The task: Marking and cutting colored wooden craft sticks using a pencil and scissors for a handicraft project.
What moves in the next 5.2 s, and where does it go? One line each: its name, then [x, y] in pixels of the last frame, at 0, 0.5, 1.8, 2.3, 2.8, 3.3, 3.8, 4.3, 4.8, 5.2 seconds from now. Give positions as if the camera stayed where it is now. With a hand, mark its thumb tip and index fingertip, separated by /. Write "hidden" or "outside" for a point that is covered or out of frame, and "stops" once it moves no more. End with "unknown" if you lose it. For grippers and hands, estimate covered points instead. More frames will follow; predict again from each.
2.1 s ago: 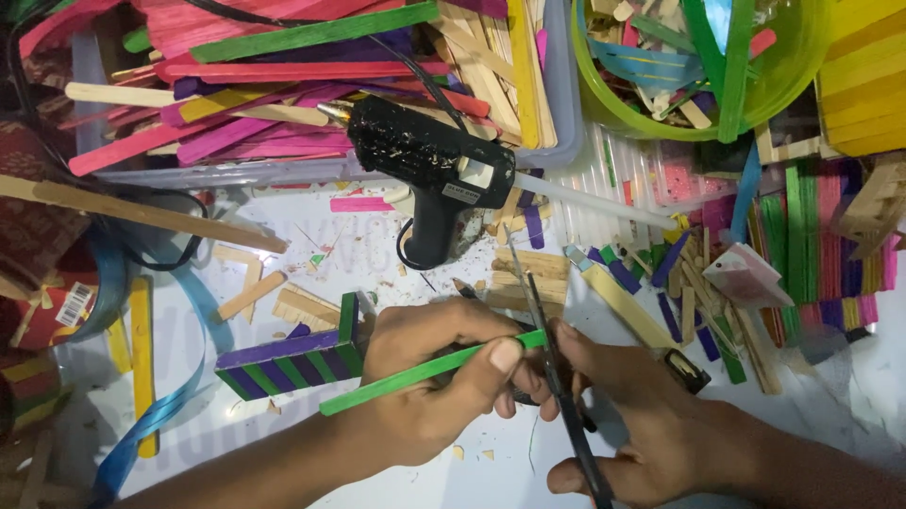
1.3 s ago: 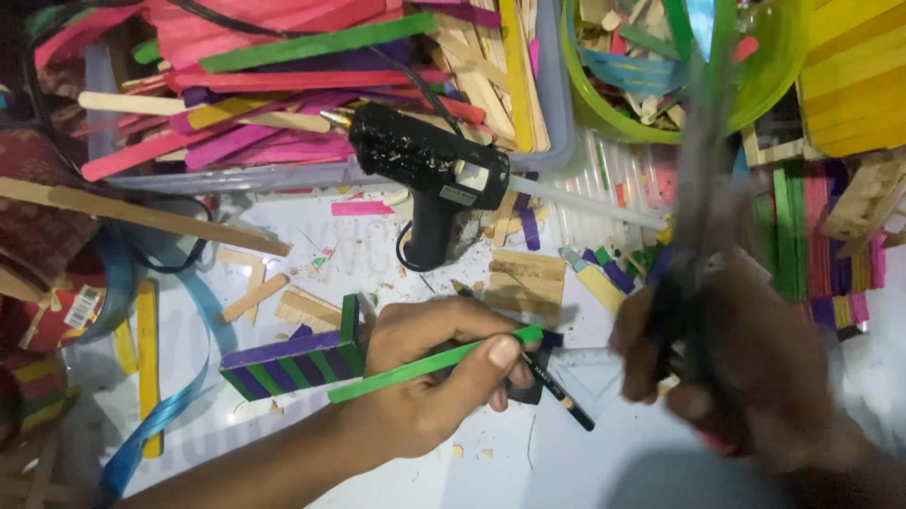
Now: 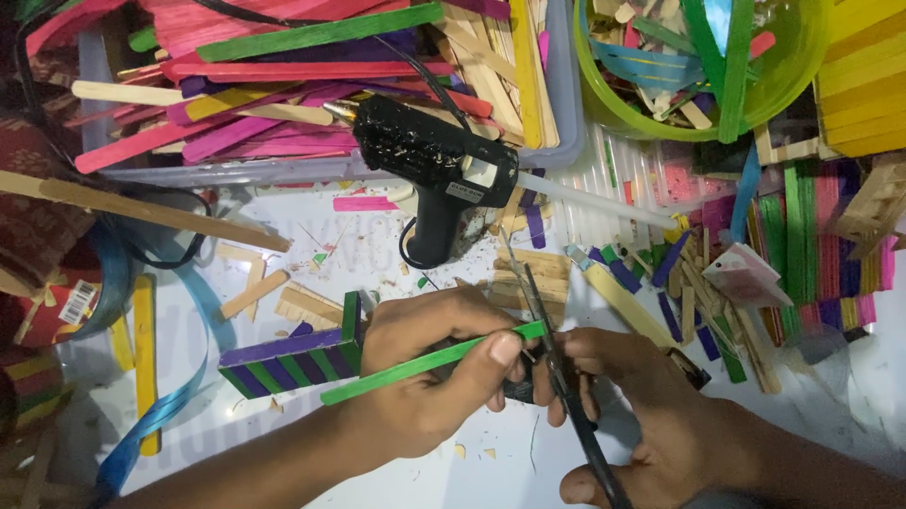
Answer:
green craft stick: [433, 363] [434, 356] [431, 353] [430, 354] [428, 357] [435, 360] [638, 372] [631, 360] [631, 368] [615, 372]
black-handled scissors: [561, 376] [560, 369] [554, 363] [553, 353] [755, 240] [770, 250] [719, 231] stops
short purple stick piece: [549, 339] [549, 339] [549, 339] [549, 339] [549, 339] [549, 339] [549, 339] [549, 339] [543, 354] [538, 357]
left hand: [507, 337]/[513, 351] [508, 330]/[514, 348] [505, 323]/[510, 347] [497, 325]/[509, 340] [502, 333]/[513, 337] [528, 350]/[492, 361] [562, 388]/[563, 373] [508, 357]/[509, 353] [520, 353]/[514, 341] [527, 353]/[511, 327]
right hand: [567, 481]/[567, 336] [567, 474]/[578, 330] [556, 470]/[570, 332] [546, 434]/[563, 319] [826, 264]/[804, 260] [804, 329]/[809, 315] [576, 420]/[575, 357] [570, 365]/[558, 348] [570, 362]/[557, 341] [555, 359]/[547, 338]

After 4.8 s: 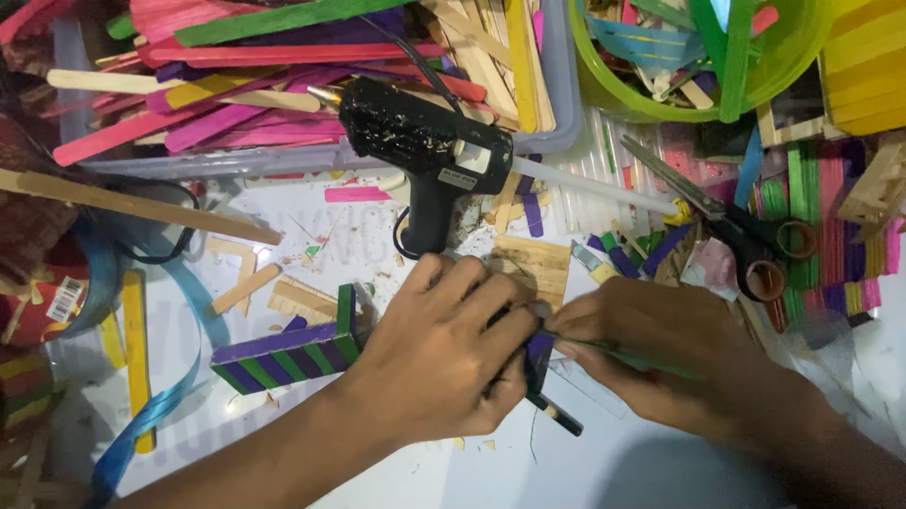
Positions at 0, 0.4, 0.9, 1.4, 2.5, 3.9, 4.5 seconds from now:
green craft stick: [630, 358] [614, 362] [601, 368] [599, 366] [679, 290] [654, 379] [633, 370]
short purple stick piece: [539, 345] [534, 348] [534, 349] [531, 350] [556, 353] [549, 315] [536, 321]
left hand: [516, 345]/[510, 332] [523, 344]/[507, 318] [524, 345]/[507, 319] [522, 341]/[505, 322] [554, 359]/[537, 327] [550, 339]/[536, 303] [547, 344]/[531, 300]
right hand: [568, 353]/[554, 331] [553, 350]/[544, 328] [546, 345]/[544, 326] [543, 344]/[542, 336] [604, 342]/[588, 316] [603, 376]/[603, 348] [580, 363]/[592, 330]

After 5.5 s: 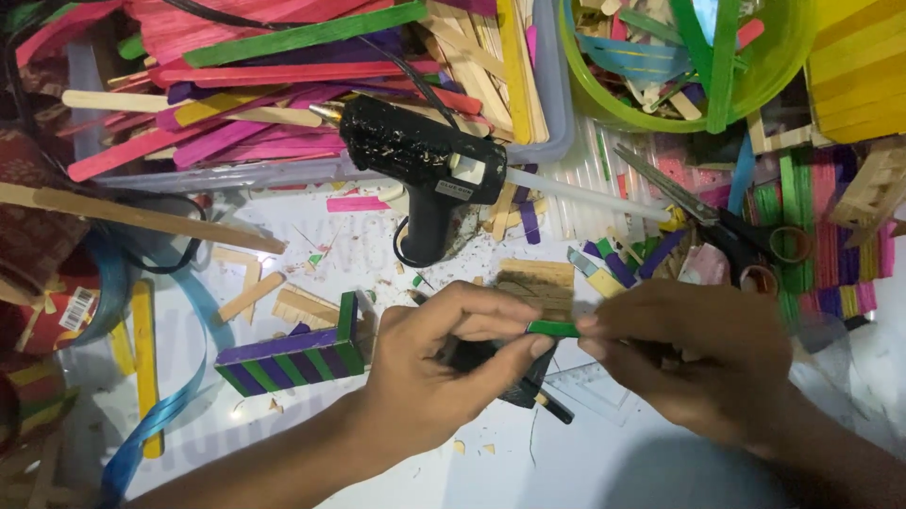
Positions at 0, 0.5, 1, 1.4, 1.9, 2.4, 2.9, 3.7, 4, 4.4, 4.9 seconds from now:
green craft stick: [623, 336] [624, 336] [624, 336] [612, 330] [622, 331] [632, 333] [642, 335] [620, 327] [611, 324] [601, 314] [572, 291]
black pencil: [498, 362] [498, 362] [498, 362] [498, 362] [498, 362] [498, 362] [498, 362] [498, 362] [498, 362] [587, 368] [641, 409]
short purple stick piece: hidden hidden hidden [558, 325] [550, 359] [545, 353] [560, 352] [547, 361] [528, 333] [505, 327] [481, 311]
left hand: [540, 349]/[528, 310] [537, 344]/[525, 308] [528, 335]/[529, 318] [525, 343]/[527, 321] [556, 374]/[559, 349] [553, 365]/[555, 346] [529, 357]/[570, 335] [558, 366]/[565, 349] [537, 345]/[540, 333] [511, 336]/[509, 322] [486, 317]/[483, 309]
right hand: [592, 341]/[587, 324] [588, 346]/[586, 331] [588, 347]/[592, 323] [601, 340]/[601, 309] [618, 408]/[585, 362] [575, 368]/[581, 348] [603, 347]/[596, 330] [586, 366]/[590, 354] [660, 345]/[631, 293] [556, 368]/[536, 324] [675, 466]/[664, 469]

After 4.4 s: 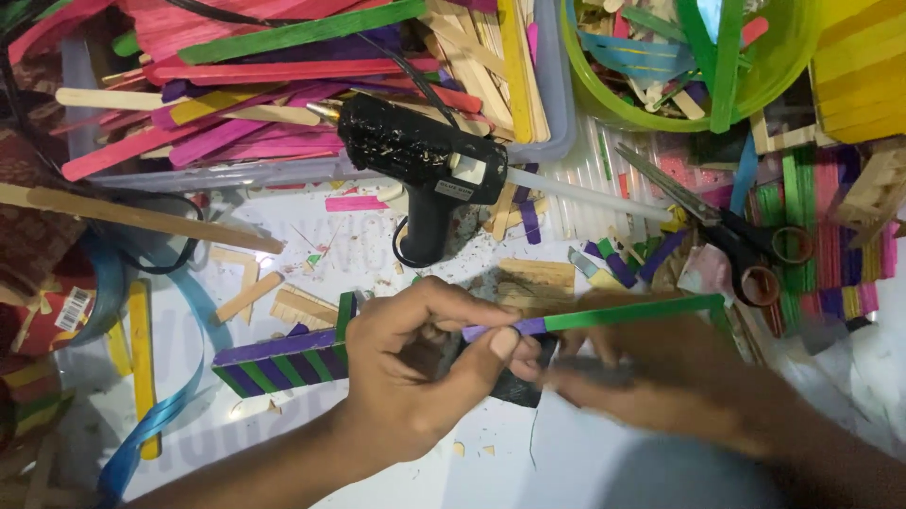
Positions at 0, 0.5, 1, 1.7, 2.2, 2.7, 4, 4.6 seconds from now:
green craft stick: [602, 317] [572, 293] [571, 308] [570, 308] [565, 290] [568, 299] stops
black pencil: [587, 370] [643, 415] [688, 376] [699, 380] [709, 390] [695, 383] [679, 395] [692, 389]
short purple stick piece: [504, 329] [480, 313] [491, 323] [491, 324] [480, 310] [487, 317] stops
left hand: [511, 338]/[508, 324] [485, 320]/[482, 311] [501, 329]/[498, 319] [500, 326]/[497, 317] [484, 314]/[485, 306] [494, 322]/[493, 313] stops
right hand: [556, 369]/[536, 325] [676, 470]/[665, 472] [723, 406]/[698, 404] [723, 398]/[684, 373] [743, 411]/[684, 394] [699, 411]/[628, 364] [719, 437]/[640, 395] [704, 432]/[640, 380]

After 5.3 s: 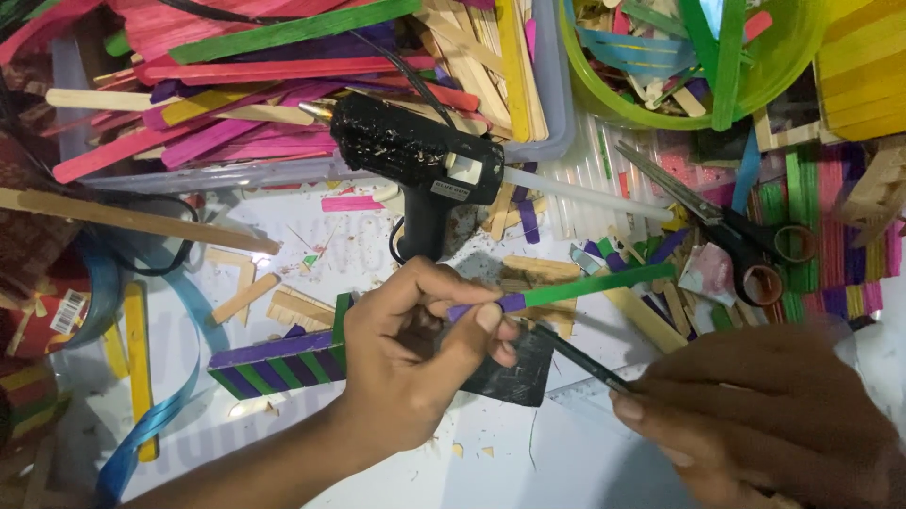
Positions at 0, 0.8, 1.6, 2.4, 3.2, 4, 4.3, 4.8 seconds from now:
green craft stick: [569, 291] [569, 293] [597, 337] [594, 337] [576, 248] [665, 221] [680, 243] [661, 299]
black-handled scissors: [716, 219] [716, 219] [716, 219] [716, 219] [716, 224] [679, 345] [617, 354] [600, 373]
black pencil: [651, 403] [677, 397] [673, 332] [707, 305] [582, 338] stops
short purple stick piece: [487, 307] [489, 310] [512, 333] hidden [523, 341] stops
left hand: [491, 311]/[493, 303] [495, 315]/[495, 306] [511, 334]/[516, 324] [503, 325]/[518, 318] [488, 302]/[498, 291] [506, 289]/[526, 261] [542, 273]/[543, 275] [561, 328]/[556, 332]
right hand: [668, 437]/[624, 408] [691, 427]/[632, 399] [660, 393]/[627, 344] [653, 343]/[652, 323] [763, 265]/[746, 203] [644, 429]/[635, 267] [585, 439]/[566, 292] [590, 476]/[541, 315]

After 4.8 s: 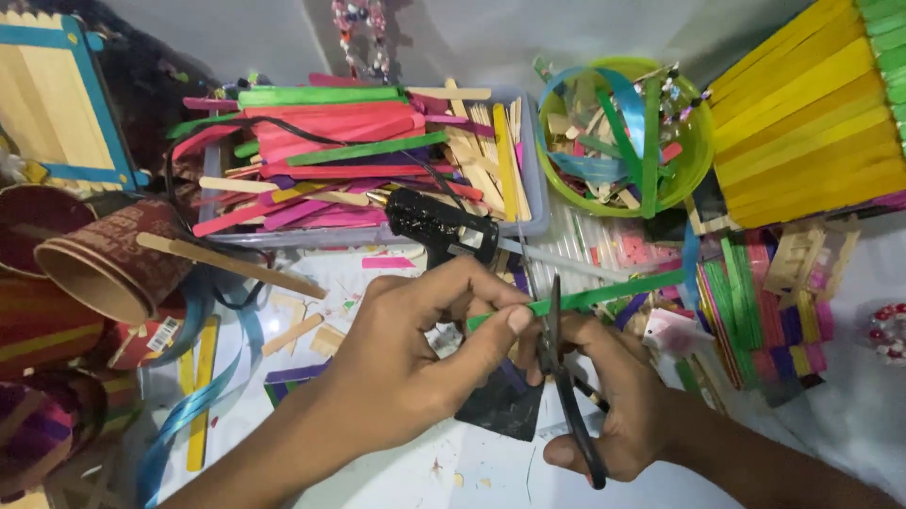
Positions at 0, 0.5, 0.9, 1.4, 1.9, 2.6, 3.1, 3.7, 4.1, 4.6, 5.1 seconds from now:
green craft stick: [580, 300] [382, 371] [289, 404] hidden hidden [575, 304] [627, 284] [652, 296] [652, 302] [645, 296] [639, 295]
black-handled scissors: [556, 361] [542, 370] [521, 377] [519, 370] [514, 369] [573, 406] [569, 360] [587, 363] [580, 360] [578, 354] [578, 352]
blue satin ribbon: [238, 361] [238, 361] [228, 388] hidden hidden [141, 297] stops
left hand: [524, 316]/[524, 324] [206, 487]/[222, 481] [245, 461]/[227, 446] unknown
right hand: [554, 443]/[524, 337] [533, 442]/[518, 317] [520, 464]/[508, 344] [521, 452]/[506, 339] [520, 451]/[502, 341] [570, 484]/[529, 355] [559, 444]/[537, 324] [572, 452]/[545, 335] [568, 450]/[546, 328] [569, 446]/[548, 317] [569, 447]/[543, 330]

